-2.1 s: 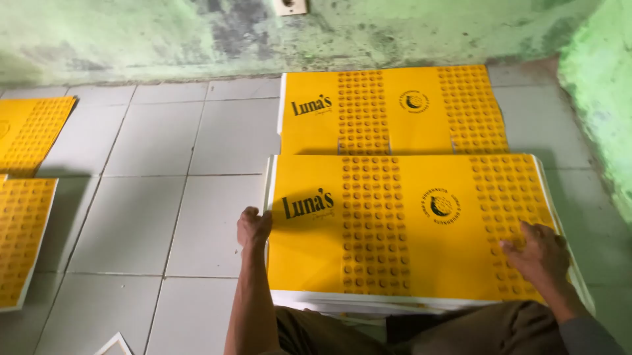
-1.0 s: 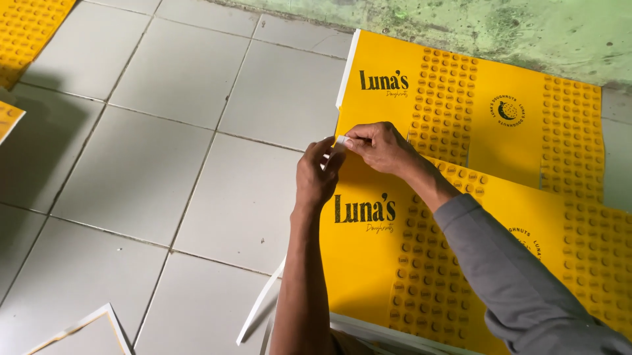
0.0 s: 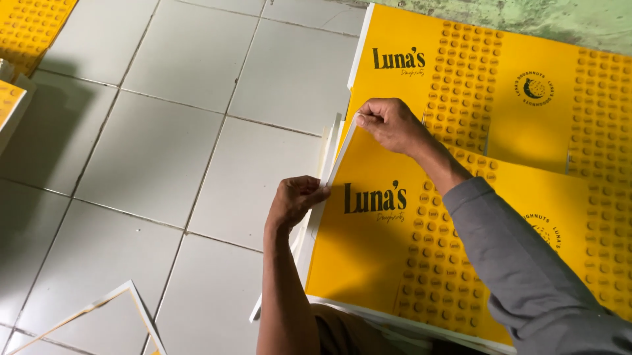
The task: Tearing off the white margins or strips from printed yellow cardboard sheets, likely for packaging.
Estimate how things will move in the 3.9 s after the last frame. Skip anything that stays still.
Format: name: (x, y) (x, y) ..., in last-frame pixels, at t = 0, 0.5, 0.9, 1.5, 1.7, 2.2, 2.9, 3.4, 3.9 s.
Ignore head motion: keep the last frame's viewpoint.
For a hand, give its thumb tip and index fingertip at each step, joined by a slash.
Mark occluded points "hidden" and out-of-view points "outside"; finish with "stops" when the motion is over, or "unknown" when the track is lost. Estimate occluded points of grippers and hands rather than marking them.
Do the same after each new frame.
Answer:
white cardboard margin strip: (327, 187) (326, 195) (323, 196) (316, 219) (317, 224) (315, 229) stops
left hand: (334, 194)/(326, 189) (327, 200)/(323, 199) (324, 204)/(321, 204) (315, 243)/(309, 234) (315, 246)/(310, 242) (317, 244)/(312, 239) (314, 236)/(310, 227) (309, 236)/(313, 231) (305, 236)/(310, 230)
right hand: (361, 121)/(364, 128) (367, 117)/(367, 125) (364, 117)/(364, 125) (361, 117)/(362, 123) (366, 115)/(364, 121) (362, 115)/(365, 116) (320, 247)/(323, 227) (325, 246)/(327, 224) (325, 244)/(327, 221)

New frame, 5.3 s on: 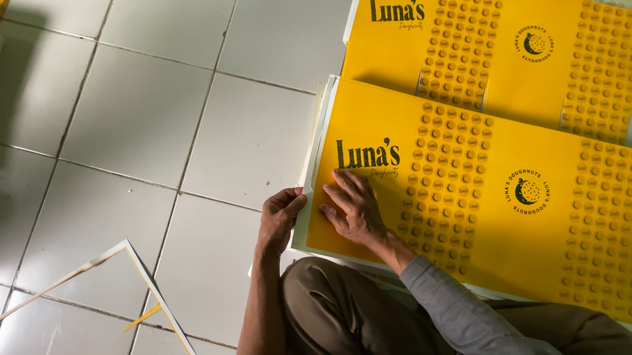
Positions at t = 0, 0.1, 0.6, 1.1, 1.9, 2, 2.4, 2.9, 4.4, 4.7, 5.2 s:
white cardboard margin strip: (308, 190) (308, 191) (308, 191) (309, 198) (306, 194) (304, 194) (302, 192) (304, 213) (298, 224) (299, 231) (299, 232)
left hand: (307, 196)/(307, 196) (308, 197)/(308, 195) (310, 196)/(310, 192) (314, 215)/(311, 194) (308, 201)/(305, 201) (309, 199)/(307, 200) (310, 198)/(306, 201) (308, 233)/(299, 234) (300, 247)/(286, 250) (315, 248)/(312, 250) (320, 242)/(314, 247)
right hand: (321, 206)/(324, 187) (320, 206)/(323, 187) (322, 206)/(324, 185) (327, 203)/(326, 181) (320, 207)/(321, 188) (322, 207)/(322, 192) (320, 208)/(320, 191) (323, 207)/(323, 188) (341, 236)/(340, 205) (342, 234)/(341, 204) (331, 234)/(335, 201)

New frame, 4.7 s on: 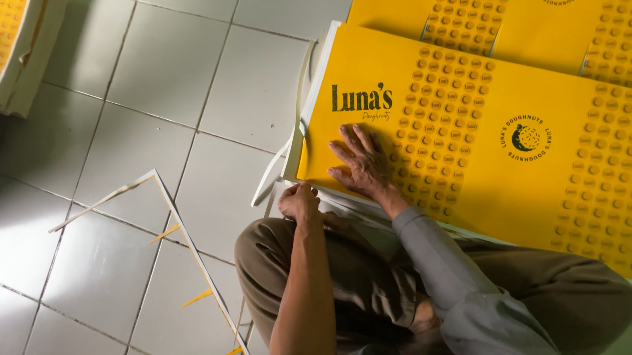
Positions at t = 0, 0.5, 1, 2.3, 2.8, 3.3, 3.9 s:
white cardboard margin strip: (291, 168) (291, 168) (313, 159) (290, 172) (291, 170) (289, 174) (304, 182)
left hand: (305, 184)/(303, 187) (310, 179)/(304, 184) (312, 178)/(307, 181) (326, 182)/(321, 183) (332, 186)/(332, 188) (340, 188)/(334, 192) (363, 198)/(362, 201)
right hand: (328, 170)/(330, 144) (317, 168)/(325, 140) (312, 170)/(322, 138) (337, 166)/(346, 137) (332, 171)/(343, 140) (332, 171)/(343, 140) (358, 170)/(359, 141)

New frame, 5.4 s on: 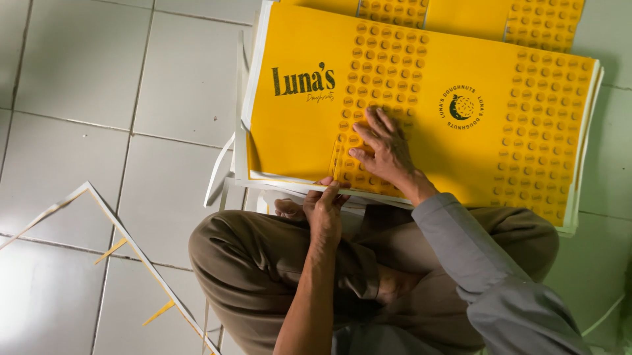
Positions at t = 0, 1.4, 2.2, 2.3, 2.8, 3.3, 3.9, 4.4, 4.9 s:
white cardboard margin strip: (286, 183) (331, 189) (346, 188) (344, 187) (341, 189) (340, 190) (348, 191) (367, 190) (374, 193)
left hand: (336, 181)/(332, 177) (379, 194)/(370, 195) (412, 195)/(407, 192) (411, 196)/(402, 190) (412, 194)/(397, 182) (410, 196)/(396, 179) (422, 200)/(417, 196) (438, 200)/(436, 194) (427, 197)/(425, 197)
right hand: (350, 150)/(355, 126) (404, 183)/(407, 149) (426, 177)/(424, 154) (425, 177)/(421, 155) (406, 172)/(410, 168) (402, 179)/(402, 173) (443, 174)/(438, 165) (466, 214)/(460, 206) (473, 208)/(462, 211)

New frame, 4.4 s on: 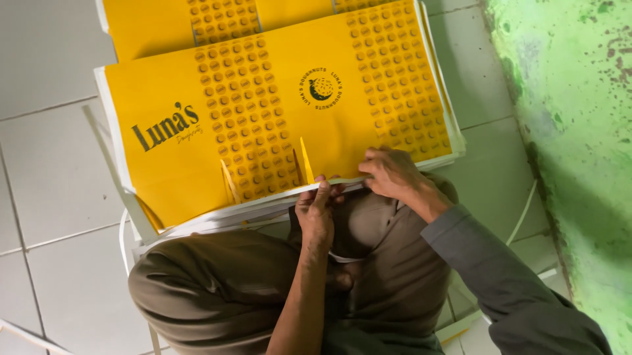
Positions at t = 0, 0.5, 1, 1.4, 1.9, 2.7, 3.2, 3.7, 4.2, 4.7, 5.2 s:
yellow printed cardboard sheet: (280, 108) (281, 110) (281, 109) (280, 108) (284, 112) (289, 109) (295, 122) (294, 119) (292, 122) (290, 125) (293, 128)
white cardboard margin strip: (267, 199) (275, 199) (273, 199) (273, 200) (287, 200) (297, 201) (301, 205) (303, 206) (305, 209) (311, 215) (315, 215)
left hand: (325, 180)/(325, 175) (320, 181)/(321, 181) (347, 182)/(340, 187) (347, 185)/(343, 188) (347, 179)/(343, 182) (356, 179)/(354, 181) (392, 174)/(387, 162) (395, 160)/(391, 162) (394, 161)/(391, 168) (437, 163)/(426, 172) (447, 168)/(436, 176)
right hand: (370, 178)/(362, 174) (370, 171)/(363, 178) (363, 169)/(367, 182) (350, 168)/(364, 160) (431, 145)/(436, 144) (397, 156)/(406, 154) (400, 171)/(410, 171) (403, 184)/(413, 182) (453, 167)/(484, 166) (438, 186)/(479, 180) (441, 191)/(475, 178)

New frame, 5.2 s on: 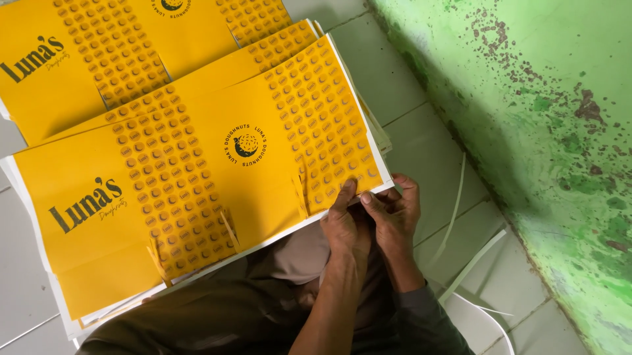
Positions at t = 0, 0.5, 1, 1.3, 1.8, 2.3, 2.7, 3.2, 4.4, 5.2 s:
yellow printed cardboard sheet: (207, 172) (205, 176) (204, 178) (203, 179) (201, 177) (204, 176) (198, 186) stops
left hand: (355, 175)/(351, 183) (358, 166)/(352, 176) (356, 176)/(346, 180) (355, 179)/(344, 182) (348, 177)/(339, 179) (349, 181)/(343, 179) (352, 189)/(334, 181) (357, 202)/(335, 186) (343, 192)/(337, 192) (344, 193)/(338, 192)
right hand: (361, 195)/(391, 174) (366, 198)/(381, 188) (373, 197)/(373, 196) (376, 196)/(377, 186) (370, 208)/(387, 173) (367, 209)/(385, 172) (379, 192)/(382, 167) (370, 181)/(373, 153) (369, 189)/(368, 162) (371, 189)/(378, 165)

